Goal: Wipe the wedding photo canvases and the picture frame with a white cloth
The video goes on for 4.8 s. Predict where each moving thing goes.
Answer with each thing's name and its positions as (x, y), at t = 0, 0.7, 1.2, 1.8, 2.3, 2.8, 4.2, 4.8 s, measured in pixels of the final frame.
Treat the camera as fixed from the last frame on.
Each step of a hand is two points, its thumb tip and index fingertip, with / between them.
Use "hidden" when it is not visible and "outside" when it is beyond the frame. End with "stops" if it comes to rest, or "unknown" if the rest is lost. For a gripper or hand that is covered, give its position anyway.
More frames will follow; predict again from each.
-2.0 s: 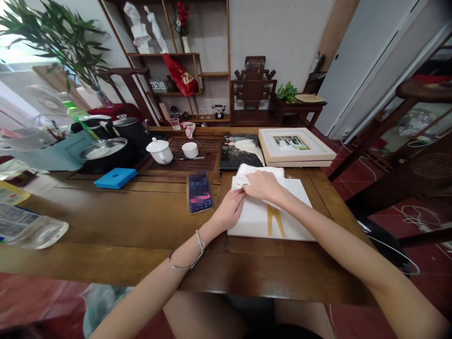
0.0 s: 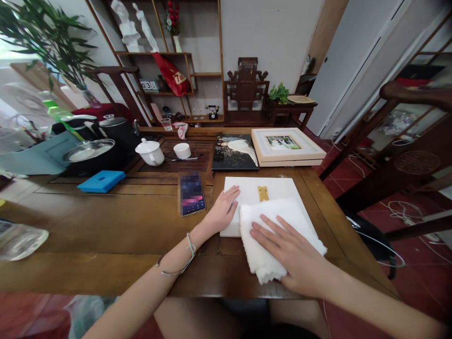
white cloth: (278, 237) (295, 238) (293, 190) (297, 198) (313, 236) (295, 188) (274, 182) (266, 215)
right hand: (281, 268)/(249, 232) (302, 270)/(263, 232) (290, 208)/(271, 187) (298, 218)/(275, 194) (325, 265)/(283, 228) (287, 201)/(274, 182) (266, 192)/(258, 179) (253, 241)/(243, 212)

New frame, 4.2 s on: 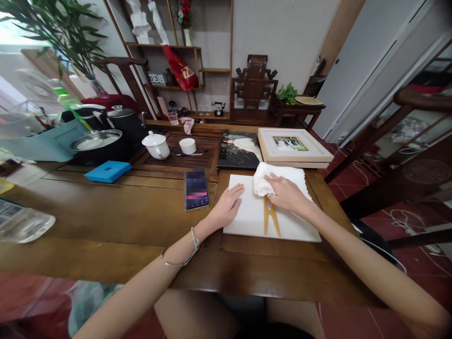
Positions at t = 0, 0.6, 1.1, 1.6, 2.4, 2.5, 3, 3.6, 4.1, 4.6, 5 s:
white cloth: (280, 183) (270, 215) (275, 235) (278, 208) (311, 225) (320, 248) (299, 188) (314, 242) (301, 194) (305, 202) (273, 183)
right hand: (271, 192)/(263, 178) (256, 240)/(247, 210) (264, 266)/(245, 229) (276, 235)/(254, 205) (313, 252)/(281, 219) (330, 281)/(286, 238) (294, 203)/(277, 180) (330, 271)/(288, 233) (297, 212)/(279, 190) (304, 221)/(284, 197) (262, 191)/(255, 187)

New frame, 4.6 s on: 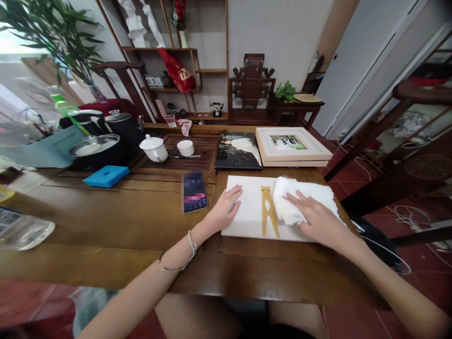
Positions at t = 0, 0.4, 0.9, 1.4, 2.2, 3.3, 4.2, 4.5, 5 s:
white cloth: (304, 202) (271, 183) (294, 186) (251, 178) (267, 198) (293, 242) (302, 204) (301, 202) (306, 210)
right hand: (304, 221)/(283, 197) (260, 192)/(253, 188) (285, 192)/(280, 189) (244, 186)/(240, 183) (251, 217)/(246, 193) (296, 275)/(265, 235) (309, 228)/(280, 199) (293, 217)/(276, 192) (301, 231)/(282, 201)

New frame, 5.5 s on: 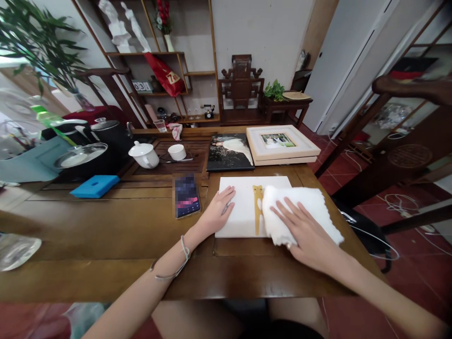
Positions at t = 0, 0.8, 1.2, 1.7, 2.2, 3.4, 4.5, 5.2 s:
white cloth: (299, 216) (267, 182) (291, 184) (237, 180) (261, 195) (264, 204) (280, 216) (284, 198)
right hand: (292, 239)/(271, 209) (256, 190)/(252, 186) (283, 187)/(281, 181) (224, 186)/(229, 185) (248, 216)/(244, 191) (256, 226)/(241, 202) (277, 245)/(254, 214) (280, 220)/(262, 196)

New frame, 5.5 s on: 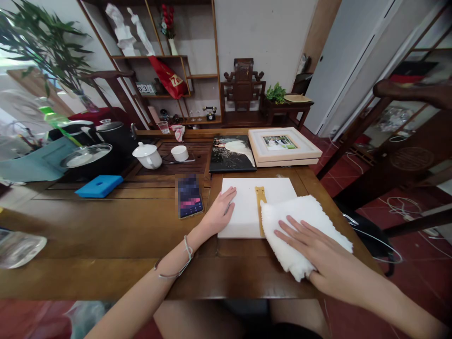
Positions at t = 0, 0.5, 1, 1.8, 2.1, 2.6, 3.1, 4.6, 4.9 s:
white cloth: (303, 234) (291, 193) (308, 226) (298, 195) (264, 181) (288, 182) (241, 180) (268, 219) (267, 183)
right hand: (315, 266)/(274, 233) (283, 213)/(268, 191) (308, 251)/(277, 219) (292, 208)/(280, 189) (250, 186)/(253, 182) (272, 182)/(277, 182) (227, 185)/(231, 185) (266, 249)/(245, 219) (257, 197)/(247, 180)

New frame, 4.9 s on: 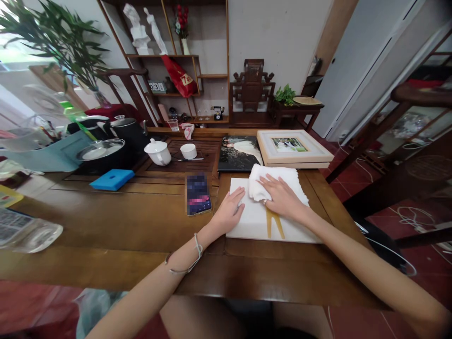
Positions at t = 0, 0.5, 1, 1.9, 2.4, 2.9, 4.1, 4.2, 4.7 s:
white cloth: (277, 186) (297, 230) (306, 211) (304, 199) (305, 196) (278, 184) (274, 215) (276, 239) (272, 209)
right hand: (266, 199)/(256, 181) (312, 262)/(277, 227) (301, 232)/(281, 206) (297, 219)/(282, 197) (300, 206)/(292, 191) (269, 191)/(268, 190) (267, 241)/(255, 216) (266, 266)/(252, 233) (262, 232)/(252, 210)

